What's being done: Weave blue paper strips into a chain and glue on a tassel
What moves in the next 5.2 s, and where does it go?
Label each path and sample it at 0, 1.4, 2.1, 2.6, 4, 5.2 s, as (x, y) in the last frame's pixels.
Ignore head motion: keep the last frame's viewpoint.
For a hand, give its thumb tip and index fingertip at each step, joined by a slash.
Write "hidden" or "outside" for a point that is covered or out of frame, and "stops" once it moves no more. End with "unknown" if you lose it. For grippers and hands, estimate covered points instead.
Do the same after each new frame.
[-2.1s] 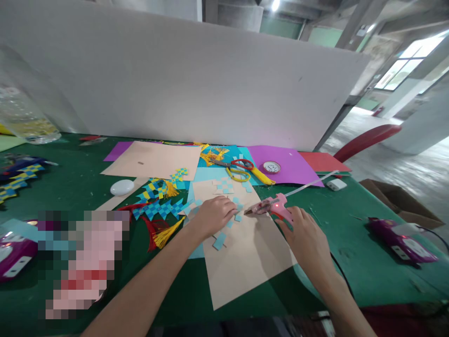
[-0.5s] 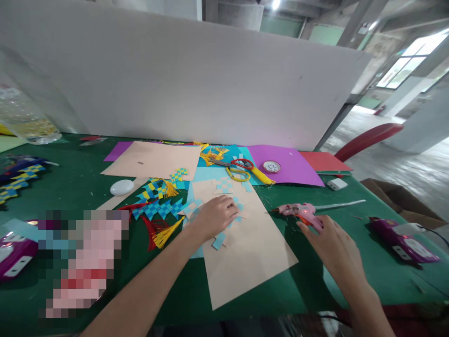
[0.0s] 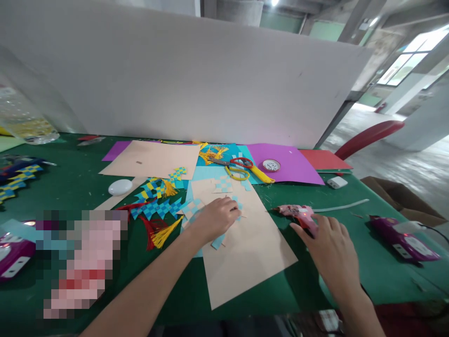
blue and peach woven paper piece: (222, 185) (222, 185) (222, 185) (228, 182) (211, 182) (243, 211)
left hand: (236, 217)/(239, 217) (245, 225)/(248, 215) (242, 213)/(247, 203) (224, 192)/(233, 181) (207, 176)/(204, 170) (241, 225)/(245, 214)
right hand: (295, 224)/(309, 217) (272, 229)/(264, 211) (269, 228)/(262, 210) (260, 231)/(249, 219) (221, 225)/(213, 215) (247, 211)/(249, 226)

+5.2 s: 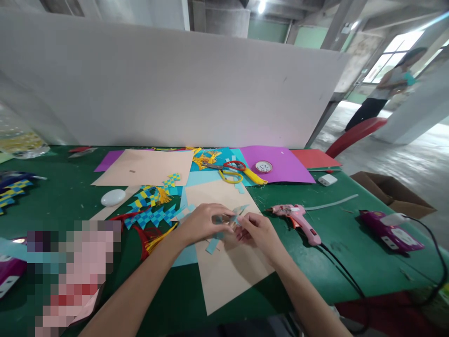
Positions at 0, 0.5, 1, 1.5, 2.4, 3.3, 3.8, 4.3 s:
pink hot glue gun: (295, 214) (295, 214) (295, 214) (295, 214) (294, 214) (288, 214) (271, 214) (269, 213)
blue and peach woven paper piece: (235, 215) (238, 224) (239, 225) (234, 216) (239, 213) stops
left hand: (233, 229)/(238, 218) (232, 233)/(236, 229) (238, 241)/(236, 233) (232, 214)/(234, 216) (238, 217)/(240, 219) (238, 221)/(239, 226) (235, 215)/(234, 221) (235, 216)/(233, 220)
right hand: (239, 215)/(241, 229) (243, 220)/(248, 236) (247, 220)/(250, 236) (245, 215)/(250, 231) (291, 226)/(305, 219) (287, 228)/(296, 223) (276, 230)/(281, 220) (275, 228)/(279, 220)

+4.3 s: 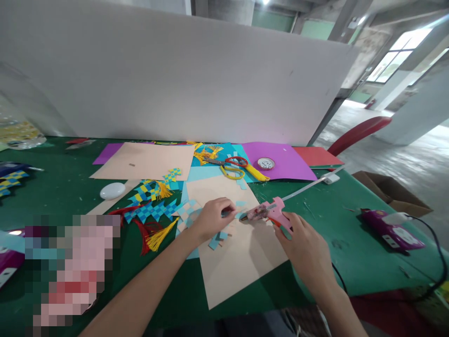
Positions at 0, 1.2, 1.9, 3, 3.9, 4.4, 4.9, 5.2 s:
pink hot glue gun: (271, 210) (269, 205) (269, 205) (273, 205) (275, 206) (306, 208) (304, 211) (304, 211)
left hand: (237, 211)/(235, 216) (234, 211)/(234, 216) (235, 211)/(234, 216) (235, 210)/(234, 215) (235, 211)/(235, 216) (237, 216)/(241, 217) (242, 220)/(244, 219) (241, 221)/(245, 220)
right hand: (277, 224)/(281, 216) (276, 220)/(280, 211) (277, 219)/(280, 211) (283, 219)/(285, 212) (284, 219)/(287, 212) (301, 220)/(314, 219) (300, 223)/(314, 219) (300, 223)/(314, 219)

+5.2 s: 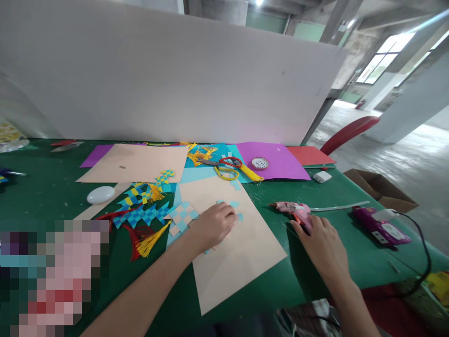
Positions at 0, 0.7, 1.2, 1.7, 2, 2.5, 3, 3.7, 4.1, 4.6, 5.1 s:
blue and peach woven paper piece: hidden hidden hidden hidden hidden (194, 178) (218, 201) (223, 208) (226, 206) (228, 209) (229, 200)
blue and peach woven paper piece: hidden hidden hidden hidden hidden hidden (222, 208) (232, 215) (237, 209) (238, 213) (239, 204)
left hand: (235, 223)/(239, 222) (241, 228)/(250, 206) (240, 229)/(248, 211) (233, 215)/(239, 204) (227, 214)/(225, 188) (190, 179)/(187, 172) (214, 196)/(213, 179) (224, 205)/(224, 191) (233, 221)/(230, 220) (235, 227)/(231, 223) (231, 217)/(231, 219)
right hand: (294, 223)/(308, 219) (295, 221)/(307, 218) (294, 222)/(307, 218) (295, 221)/(306, 218) (295, 222)/(307, 218) (295, 222)/(310, 214) (213, 263)/(213, 216) (233, 220)/(233, 226) (239, 215)/(238, 219) (240, 215)/(243, 225) (246, 206)/(248, 217)

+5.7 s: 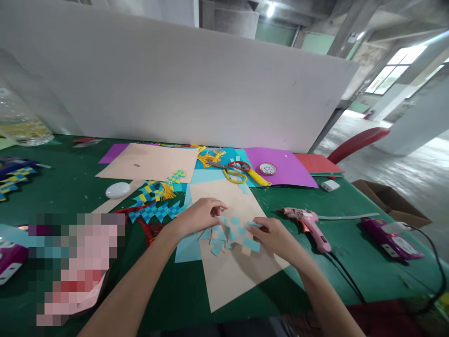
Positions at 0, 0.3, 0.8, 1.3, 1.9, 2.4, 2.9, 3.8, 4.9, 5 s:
pink hot glue gun: (307, 219) (307, 219) (307, 219) (307, 219) (307, 219) (307, 219) (307, 219) hidden (266, 202) (266, 202)
blue and peach woven paper piece: (226, 222) (224, 211) (230, 214) (235, 213) (232, 209) stops
blue and peach woven paper piece: (244, 236) (252, 254) (252, 255) (252, 249) (249, 249) (249, 249) (240, 243) (249, 248) stops
left hand: (223, 221)/(230, 212) (225, 201)/(227, 191) (227, 202)/(231, 195) (237, 221)/(240, 207) (232, 211)/(228, 207) (226, 230)/(228, 212) (218, 227)/(228, 216) (230, 211)/(235, 207) (232, 214)/(235, 216) (232, 214)/(234, 216)
right hand: (248, 226)/(260, 239) (258, 245)/(272, 255) (260, 249)/(261, 248) (261, 239)/(264, 248) (260, 240)/(261, 246) (255, 235)/(256, 227) (238, 234)/(237, 237) unknown

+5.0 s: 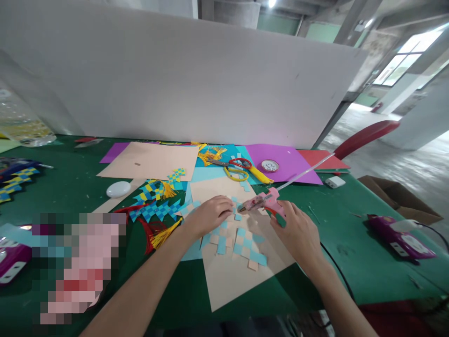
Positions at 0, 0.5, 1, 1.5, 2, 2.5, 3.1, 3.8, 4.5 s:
right hand: (276, 216)/(277, 205) (276, 216)/(277, 206) (276, 216)/(278, 207) (275, 218)/(275, 208) (277, 216)/(278, 206) (280, 216)/(281, 208) (280, 217)/(280, 208) (286, 218)/(284, 209) (287, 217)/(285, 210)

